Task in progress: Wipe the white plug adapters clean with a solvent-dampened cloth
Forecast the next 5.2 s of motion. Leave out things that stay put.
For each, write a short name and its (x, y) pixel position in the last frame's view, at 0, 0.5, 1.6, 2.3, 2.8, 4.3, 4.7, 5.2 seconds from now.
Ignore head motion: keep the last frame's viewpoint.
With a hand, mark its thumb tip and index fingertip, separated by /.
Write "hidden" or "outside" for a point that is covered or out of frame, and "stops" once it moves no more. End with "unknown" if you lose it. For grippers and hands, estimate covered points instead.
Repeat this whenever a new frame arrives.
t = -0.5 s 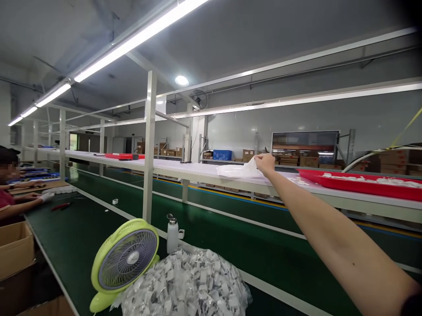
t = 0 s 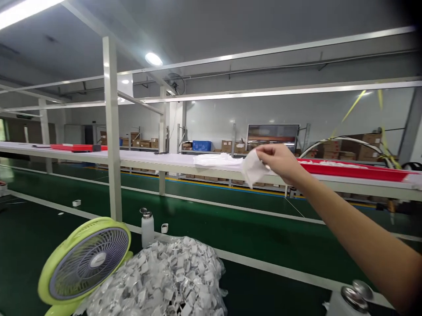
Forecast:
white wiping cloth: (253, 168) outside outside outside outside outside outside (359, 290)
right hand: (252, 155)/(252, 158) outside outside outside outside outside outside (361, 298)/(360, 289)

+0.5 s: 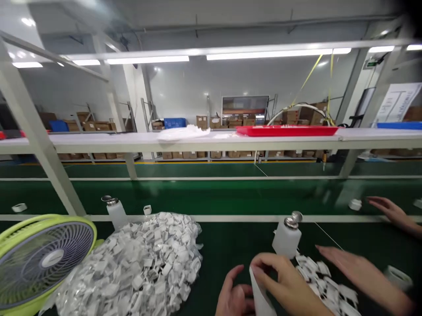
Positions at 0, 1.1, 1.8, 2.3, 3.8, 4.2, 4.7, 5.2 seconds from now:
white wiping cloth: (261, 297) (262, 314) outside outside outside (266, 307) (293, 220) (292, 221)
right hand: (250, 266)/(251, 278) (266, 301)/(257, 277) outside (272, 311)/(263, 303) outside (266, 298)/(260, 303) (293, 225)/(294, 219) (289, 232)/(289, 225)

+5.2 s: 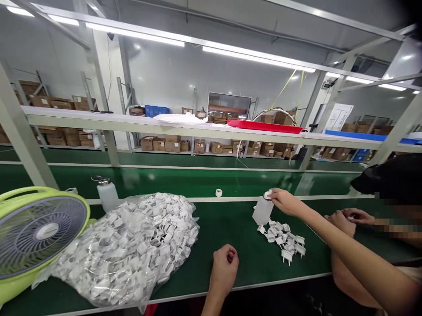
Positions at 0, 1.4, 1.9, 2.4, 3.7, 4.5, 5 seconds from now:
white wiping cloth: (268, 195) hidden hidden hidden (283, 241) (263, 251) (251, 259)
left hand: (236, 257)/(239, 260) (173, 231)/(179, 226) (159, 239)/(162, 220) (161, 238)/(157, 235) (238, 250)/(238, 243) (246, 244)/(242, 246) (249, 249)/(249, 251)

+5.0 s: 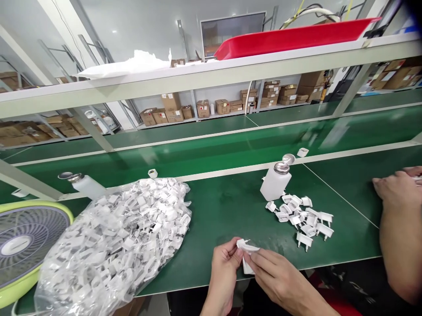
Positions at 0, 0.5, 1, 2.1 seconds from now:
white wiping cloth: (249, 257) (250, 255) (249, 249) (258, 267)
white plug adapter: (241, 244) (241, 245) (244, 250) (238, 253)
left hand: (246, 246)/(249, 242) (248, 247)/(251, 245) (249, 260)/(253, 244) (241, 255)/(237, 243)
right hand: (257, 266)/(238, 254) (257, 270)/(241, 255) (251, 245)/(248, 258) (254, 280)/(246, 272)

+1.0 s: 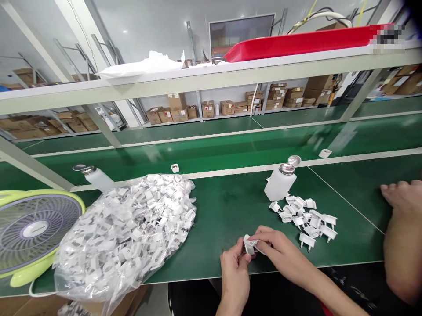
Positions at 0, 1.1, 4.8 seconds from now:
white wiping cloth: (253, 244) (261, 261) hidden
left hand: (252, 255)/(256, 241) (245, 249)/(241, 238) (292, 207)/(289, 199)
right hand: (255, 241)/(251, 253) (257, 272)/(249, 265) unknown

